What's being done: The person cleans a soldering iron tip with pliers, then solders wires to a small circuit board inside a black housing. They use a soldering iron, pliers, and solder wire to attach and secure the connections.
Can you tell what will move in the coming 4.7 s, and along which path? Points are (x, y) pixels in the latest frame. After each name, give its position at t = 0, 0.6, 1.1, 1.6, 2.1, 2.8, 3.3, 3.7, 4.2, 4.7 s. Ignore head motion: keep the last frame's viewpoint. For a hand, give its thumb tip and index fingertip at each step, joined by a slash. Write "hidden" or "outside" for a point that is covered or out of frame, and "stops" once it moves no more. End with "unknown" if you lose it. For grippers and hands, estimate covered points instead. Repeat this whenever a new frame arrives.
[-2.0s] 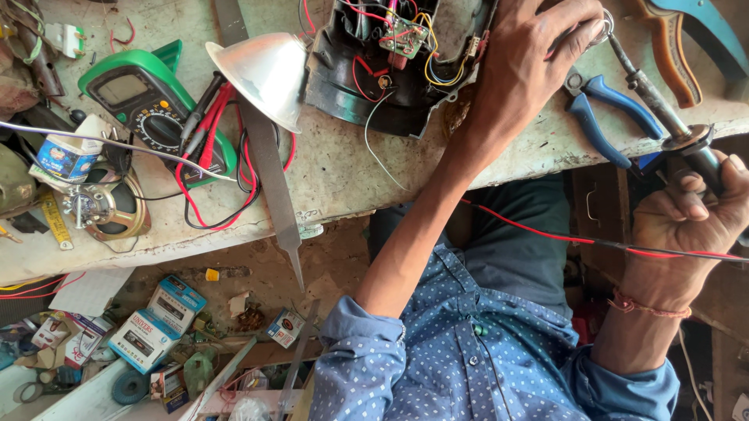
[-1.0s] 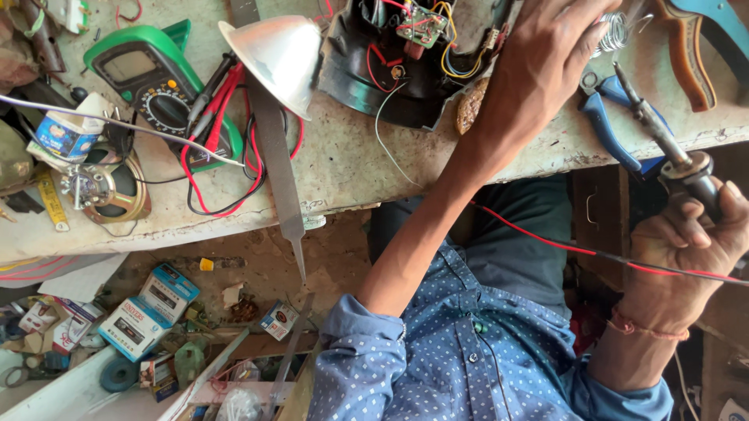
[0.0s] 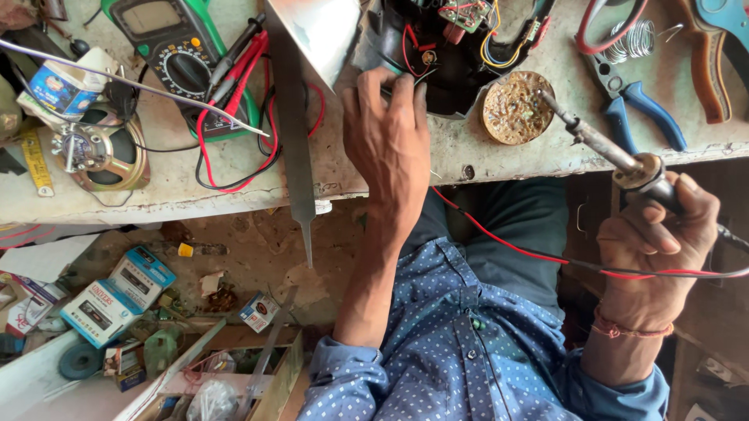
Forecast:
soldering iron: (639, 172) (596, 184) (574, 190) (571, 192) (572, 192) (573, 190) (666, 176) (699, 133) (593, 109) (548, 100)
thin white wire: (424, 76) (450, 117) (453, 150) (452, 151) (449, 155) (448, 150) (428, 84) (437, 73) stops
left hand: (423, 90)/(410, 80) (433, 130)/(439, 125) (443, 153)/(451, 149) (444, 150)/(451, 146) (442, 152)/(449, 148) (438, 147)/(449, 147) (419, 91)/(412, 88) (434, 83)/(426, 73) stops
right hand: (695, 185)/(670, 194) (643, 189)/(615, 193) (619, 188)/(587, 191) (616, 189)/(584, 193) (615, 189)/(585, 193) (619, 187)/(587, 191) (727, 220)/(694, 225) outside/(725, 202) (643, 144)/(643, 124) (585, 117)/(602, 108)

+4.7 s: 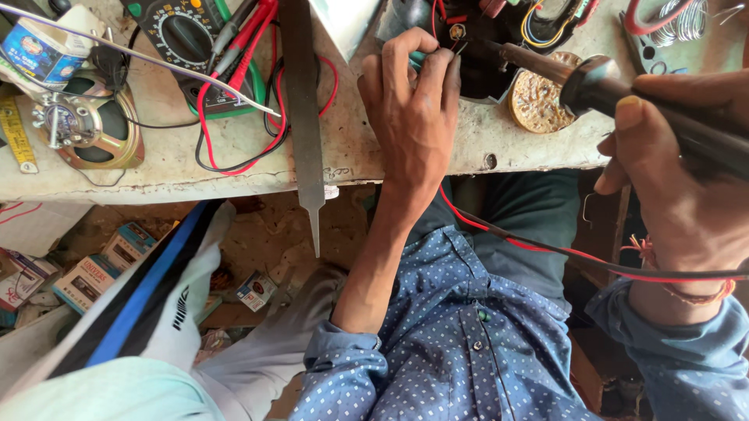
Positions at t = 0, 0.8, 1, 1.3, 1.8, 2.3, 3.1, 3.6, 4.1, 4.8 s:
soldering iron: (589, 87) (580, 84) (578, 83) (578, 83) (586, 84) (581, 84) (590, 88) (610, 103) (675, 134) (714, 165)
right hand: (632, 108)/(649, 98) (622, 103)/(638, 95) (622, 107)/(636, 94) (622, 111)/(638, 89) (625, 111)/(643, 98) (625, 115)/(640, 96) (631, 121)/(651, 105) (661, 151)/(671, 128) (729, 203)/(701, 189) (719, 238)/(701, 236)

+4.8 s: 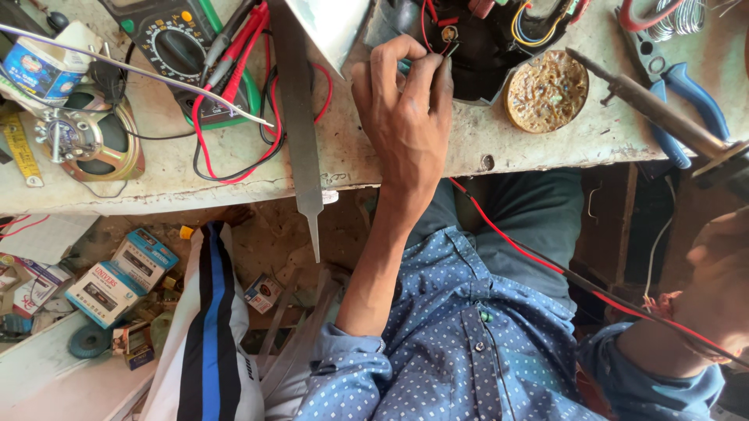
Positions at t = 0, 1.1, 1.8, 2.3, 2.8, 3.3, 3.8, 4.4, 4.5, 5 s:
soldering iron: (720, 158) (634, 253) (593, 227) (576, 222) (560, 225) (552, 223) (554, 223) (556, 226) (558, 226) (567, 223)
thin white wire: (451, 50) (446, 51) (446, 51) (446, 50) (453, 49) (456, 48) (458, 47) (456, 49) (457, 49) (442, 63)
left hand: (449, 61)/(441, 55) (444, 65)/(438, 56) (442, 65)/(436, 57) (444, 66)/(437, 57) (452, 63)/(441, 51) (455, 61)/(443, 49) (454, 60)/(443, 49) (453, 65)/(442, 50) (452, 63)/(443, 50) (436, 85)/(427, 59)
right hand: (727, 233)/(708, 230) (656, 280)/(659, 282) (549, 220)/(567, 205) (538, 204)/(554, 180) (545, 199)/(558, 181) (545, 190)/(560, 177) (548, 192)/(559, 178) (548, 189)/(561, 177) (548, 191)/(560, 177) (546, 206)/(561, 176)

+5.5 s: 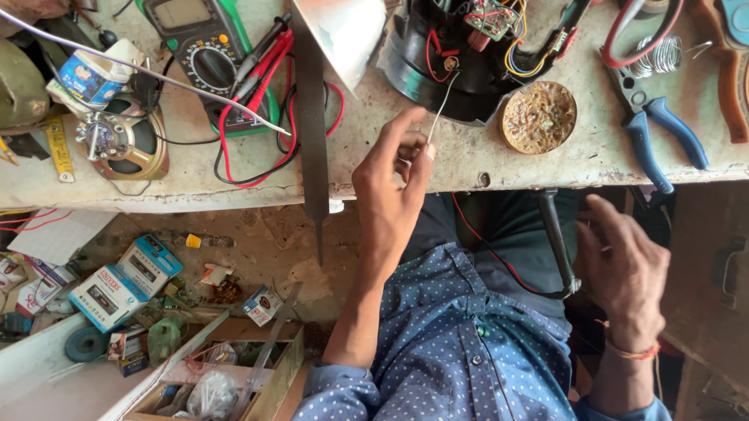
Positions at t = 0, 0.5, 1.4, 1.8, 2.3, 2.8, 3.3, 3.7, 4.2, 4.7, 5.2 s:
thin white wire: (438, 117) (451, 142) (462, 136) (462, 125) (458, 119) (426, 115) (426, 116) (426, 116) (424, 115) (423, 117) (426, 122)
red-handled scissors: (644, 23) (644, 23) (644, 23) (644, 23) (644, 23) (644, 23) (652, 21) (659, 19) outside (500, 230) (463, 220)
left hand: (430, 148)/(420, 113) (450, 167)/(453, 142) (485, 175)/(482, 157) (486, 171)/(487, 154) (493, 171)/(490, 157) (463, 150)/(458, 147) (464, 149)/(459, 144) (460, 146)/(456, 143) (452, 149)/(449, 147) (450, 152)/(447, 146) (452, 155)/(450, 146)
right hand: (580, 224)/(592, 198) (539, 236)/(555, 223) (507, 185)/(509, 171) (505, 176)/(510, 164) (509, 171)/(515, 158) (623, 98)/(641, 71) (599, 67)/(612, 23) (647, 22)/(645, 13) (724, 250)/(693, 135) (473, 297)/(462, 226) (451, 274)/(439, 224)

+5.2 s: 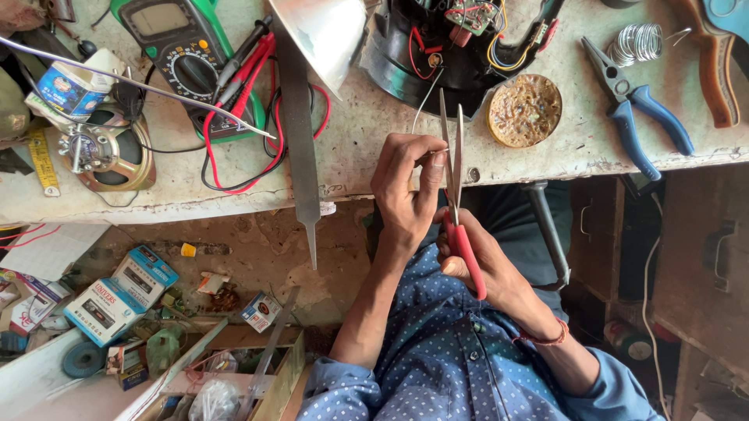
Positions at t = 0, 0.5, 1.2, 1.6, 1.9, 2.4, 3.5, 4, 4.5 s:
thin white wire: (414, 119) (418, 122) (412, 113) (415, 114) (416, 115) (419, 116) (432, 117) (424, 115) (408, 110)
red-handled scissors: (455, 216) (456, 215) (727, 132) (709, 33) (698, 35) stops
round tin of flux: (524, 110) (524, 110) (524, 110) (524, 110) (524, 110) (526, 134) (504, 170) (528, 157) (531, 122)
left hand: (441, 152)/(439, 143) (444, 153)/(443, 146) (449, 151)/(450, 142) (444, 148)/(441, 137) (445, 147)/(440, 140) (446, 149)/(447, 135) (462, 164)/(463, 143) (456, 157)/(454, 150) (439, 150)/(438, 145)
right hand: (446, 271)/(432, 221) (448, 269)/(438, 228) (641, 167)/(680, 160) (684, 101)/(729, 54) (569, 131)/(622, 75) (509, 176)/(568, 90) (490, 208)/(525, 131) (505, 191)/(557, 120) (509, 164)/(569, 90)

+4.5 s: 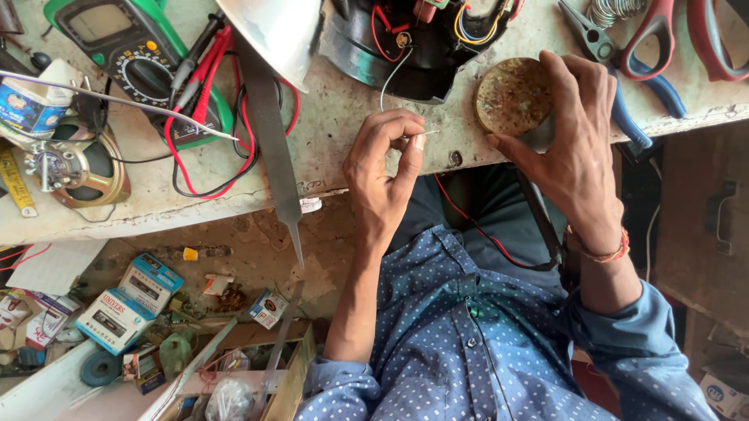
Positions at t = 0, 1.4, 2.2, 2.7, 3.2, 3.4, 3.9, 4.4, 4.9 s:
thin white wire: (383, 96) outside (442, 11) (426, 4) outside outside outside outside outside
left hand: (419, 135)/(417, 130) (445, 1)/outside (433, 24)/(428, 11) (413, 18)/(410, 4) outside outside (403, 5)/outside (401, 14)/outside (411, 14)/outside
right hand: (496, 143)/(551, 59) (498, 144)/(561, 64) (497, 146)/(554, 62) (498, 150)/(557, 65) (498, 148)/(556, 64) (498, 148)/(556, 65) (503, 147)/(562, 58) (502, 145)/(560, 57) (506, 125)/(567, 36)

